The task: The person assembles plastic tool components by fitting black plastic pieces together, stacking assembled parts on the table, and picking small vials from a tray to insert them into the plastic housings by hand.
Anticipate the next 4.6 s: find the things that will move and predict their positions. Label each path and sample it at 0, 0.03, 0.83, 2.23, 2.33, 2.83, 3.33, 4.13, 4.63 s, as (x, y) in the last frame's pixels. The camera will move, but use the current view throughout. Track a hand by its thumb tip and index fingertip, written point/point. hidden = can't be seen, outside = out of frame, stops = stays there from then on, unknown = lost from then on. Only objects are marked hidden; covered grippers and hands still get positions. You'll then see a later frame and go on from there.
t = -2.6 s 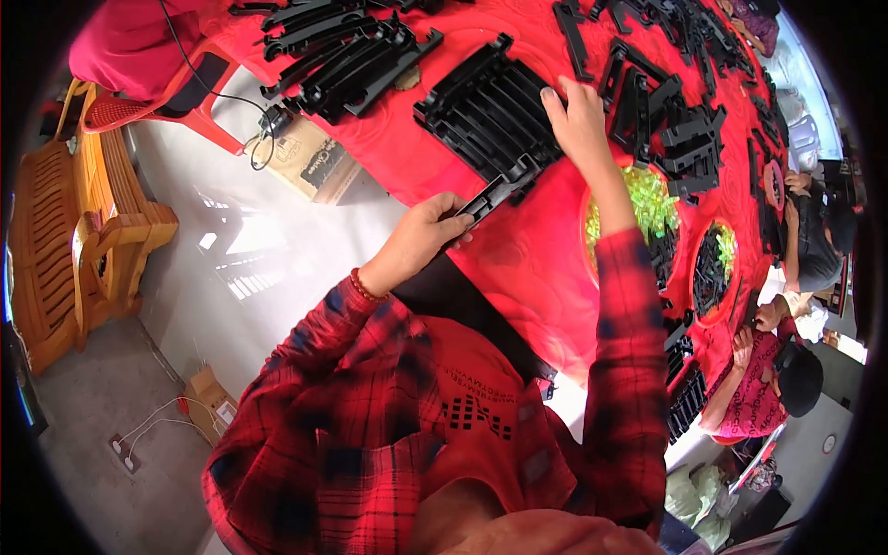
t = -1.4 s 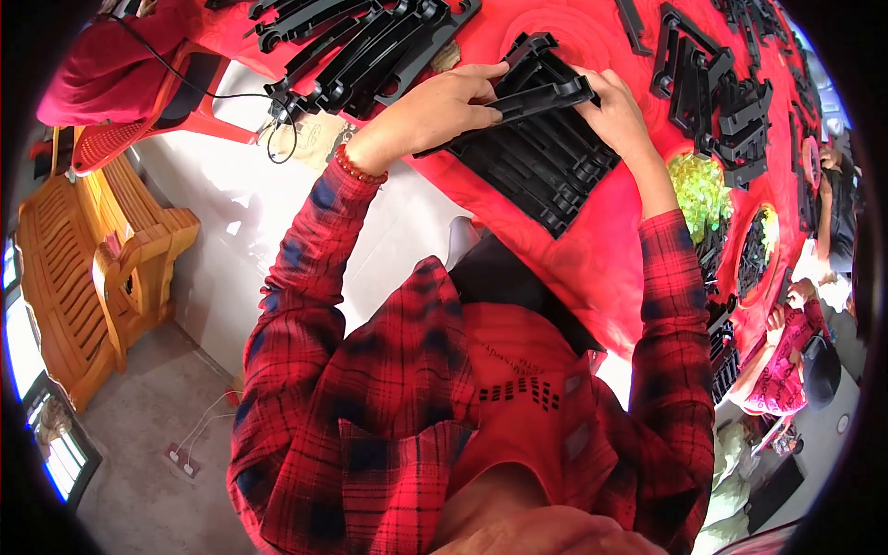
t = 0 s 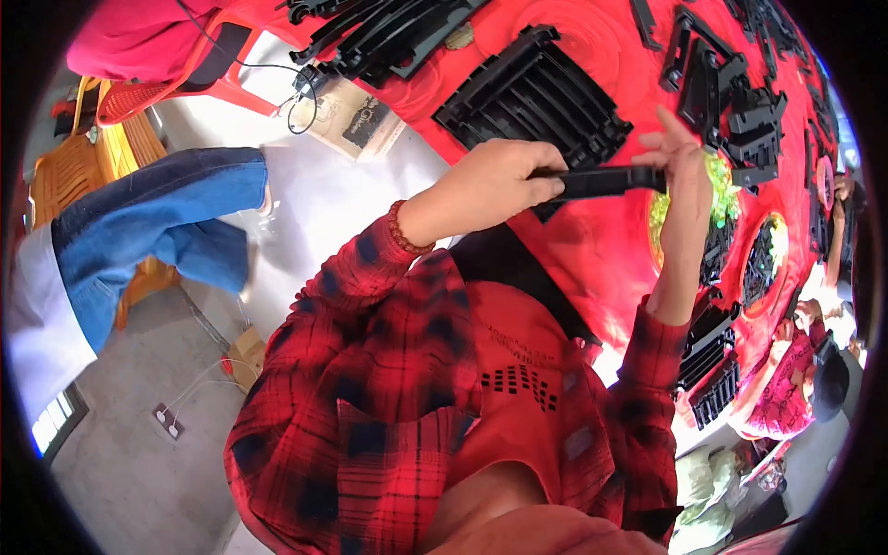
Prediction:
long black plastic housing: (572, 183) (573, 195) (617, 275) (620, 272) (618, 271) (613, 274) (616, 274) (608, 288) (610, 282)
left hand: (554, 184)/(555, 172) (560, 198)/(561, 185) (630, 244)/(652, 194) (612, 275)/(616, 254) (609, 274)/(610, 258) (614, 278)/(605, 272) (605, 283)/(615, 266) (608, 259)/(622, 272) (590, 297)/(603, 258)
right hand: (665, 143)/(657, 116) (665, 160)/(657, 133) (646, 298)/(644, 280) (660, 273)/(688, 247) (657, 271)/(683, 248) (638, 277)/(675, 260) (660, 273)/(684, 254) (660, 274)/(680, 252) (658, 285)/(672, 275)

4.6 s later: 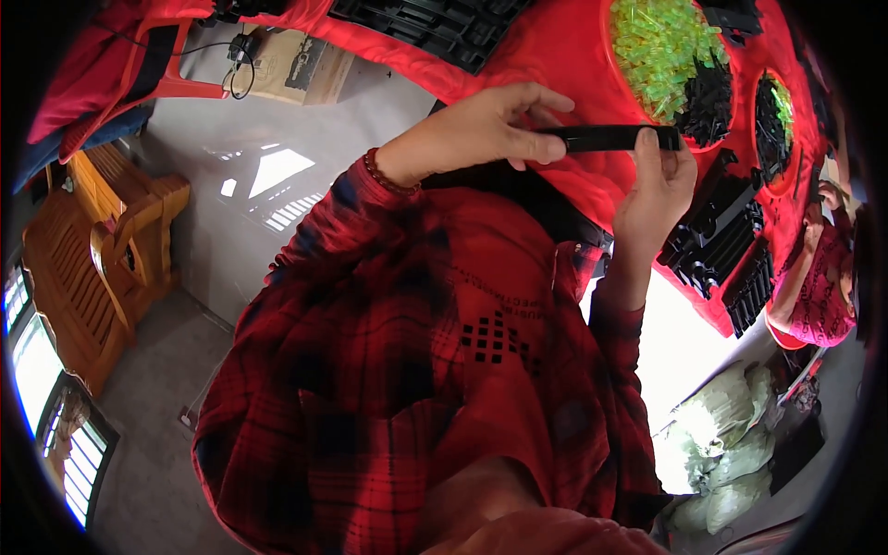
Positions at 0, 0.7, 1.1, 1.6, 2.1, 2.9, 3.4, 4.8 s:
long black plastic housing: (586, 139) (583, 101) (579, 95) (571, 100) (584, 96) (555, 120) (549, 125) (540, 131)
left hand: (558, 152)/(568, 111) (574, 91)/(592, 82) (575, 87)/(594, 94) (566, 85)/(588, 96) (579, 107)/(593, 116) (547, 129)/(534, 109) (542, 131)/(531, 124) (541, 143)/(524, 130)
right hand: (650, 134)/(666, 126) (575, 163)/(583, 151) (553, 170)/(562, 162) (543, 174)/(558, 163) (559, 172)/(554, 161) (569, 125)/(572, 115) (563, 127)/(565, 120) (554, 134)/(560, 127)

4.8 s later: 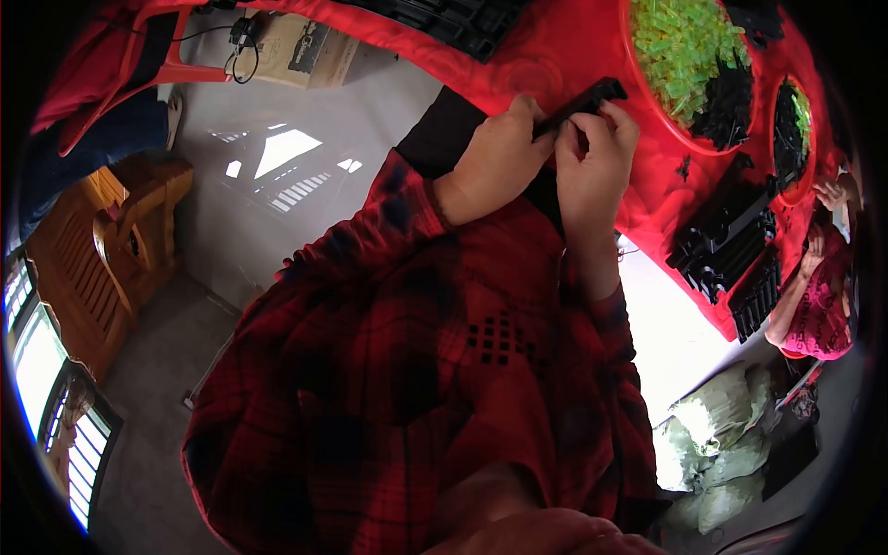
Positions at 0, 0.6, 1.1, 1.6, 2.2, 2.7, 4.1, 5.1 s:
long black plastic housing: (552, 123) (546, 127) (547, 127) (550, 131) (550, 131) (547, 131) (575, 144) (585, 134)
left hand: (552, 136)/(536, 121) (540, 145)/(528, 125) (548, 148)/(533, 128) (548, 151)/(537, 129) (549, 146)/(537, 126) (551, 141)/(530, 126) (573, 152)/(568, 151) (586, 138)/(576, 149)
right hand: (567, 128)/(573, 121) (556, 135)/(564, 127) (559, 136)/(565, 127) (563, 138)/(567, 128) (564, 138)/(571, 130) (566, 138)/(574, 120) (588, 148)/(647, 118) (598, 135)/(650, 107)

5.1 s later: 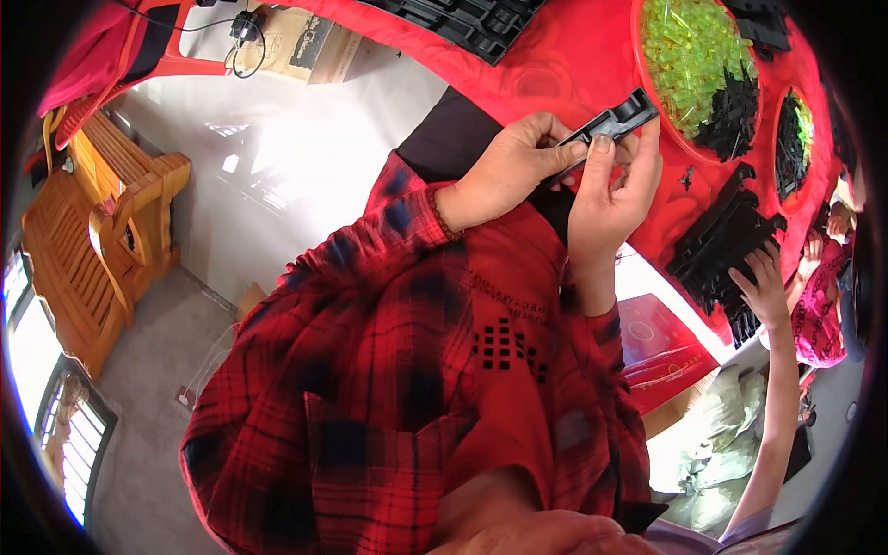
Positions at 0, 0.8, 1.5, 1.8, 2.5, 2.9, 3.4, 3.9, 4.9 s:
long black plastic housing: (583, 140) (594, 136) (581, 147) (580, 147) (546, 143) (558, 81) (546, 82) (561, 105) (575, 134)
left hand: (583, 144)/(573, 155) (575, 152)/(576, 148) (562, 142)/(587, 143) (557, 147)/(585, 140) (524, 73)/(559, 76) (568, 103)/(575, 71) (534, 88)/(536, 56) (553, 115)/(551, 107) (567, 142)/(565, 151)
right hand: (596, 141)/(649, 114) (618, 138)/(648, 113) (623, 123)/(637, 100) (622, 124)/(642, 103) (597, 188)/(619, 153) (560, 156)/(603, 131) (587, 136)/(605, 102) (608, 79)/(628, 41) (597, 124)/(631, 96)

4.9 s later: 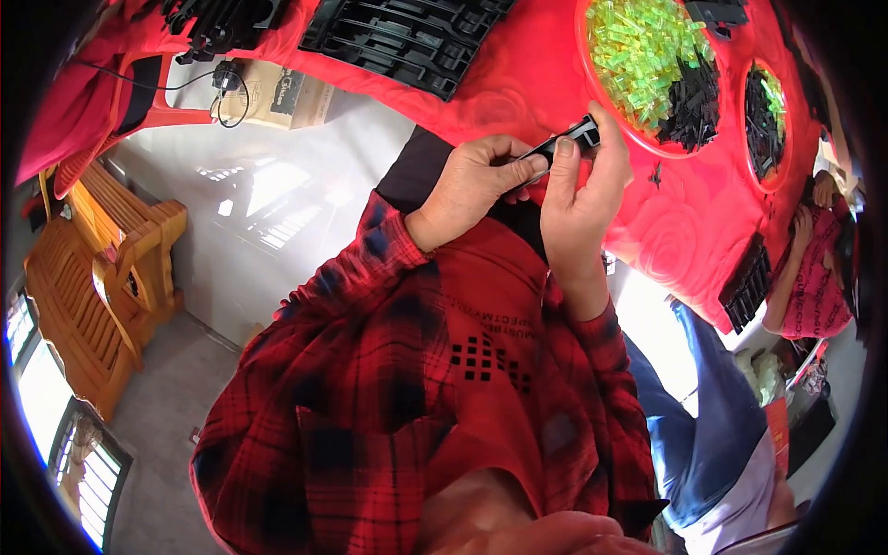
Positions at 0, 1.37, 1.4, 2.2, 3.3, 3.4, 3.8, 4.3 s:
long black plastic housing: (542, 154) (528, 149) (524, 150) (545, 139) (544, 140) stops
left hand: (537, 161)/(537, 171) (531, 185)/(531, 134) (522, 182)/(517, 132) (541, 150)/(554, 114) (534, 154)/(552, 126) (536, 154)/(552, 125) (537, 150)/(553, 122) (524, 170)/(549, 121)
right hand: (562, 142)/(591, 110) (588, 122)/(593, 102) (583, 124)/(585, 105) (653, 95)/(660, 83) (575, 155)/(578, 141) stops

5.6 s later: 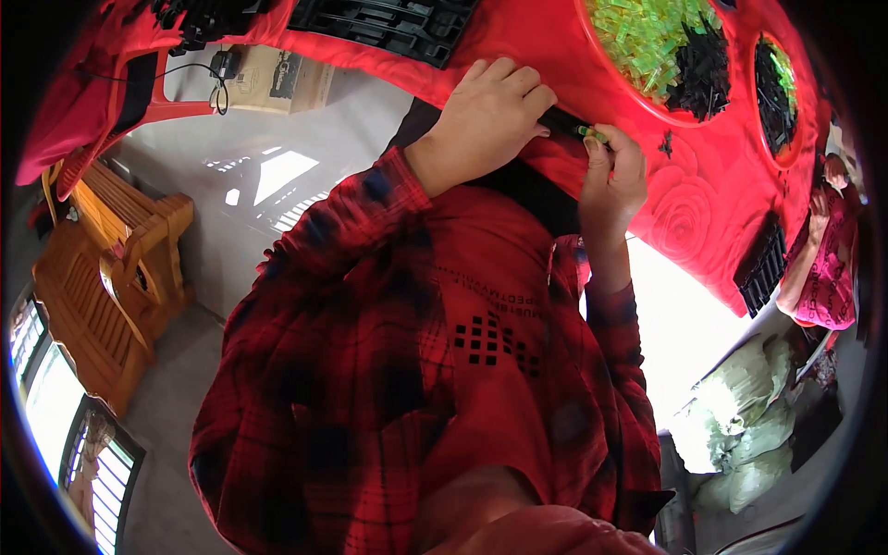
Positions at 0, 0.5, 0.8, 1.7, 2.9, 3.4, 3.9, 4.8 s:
long black plastic housing: (551, 118) (553, 118) (552, 116) (550, 113) (555, 135) (572, 138) (562, 123) (568, 131)
left hand: (540, 130)/(550, 100) (541, 131)/(549, 103) (542, 131)/(549, 102) (536, 123)/(544, 97) (538, 154)/(535, 113) (537, 126)/(555, 136) (543, 132)/(549, 126) (548, 148)/(534, 128)
right hand: (589, 140)/(598, 128) (584, 132)/(591, 123) (580, 131)/(588, 120) (586, 127)/(594, 119) (656, 106)/(648, 97) (658, 129)/(675, 114) (556, 139)/(601, 104) (652, 140)/(663, 127)

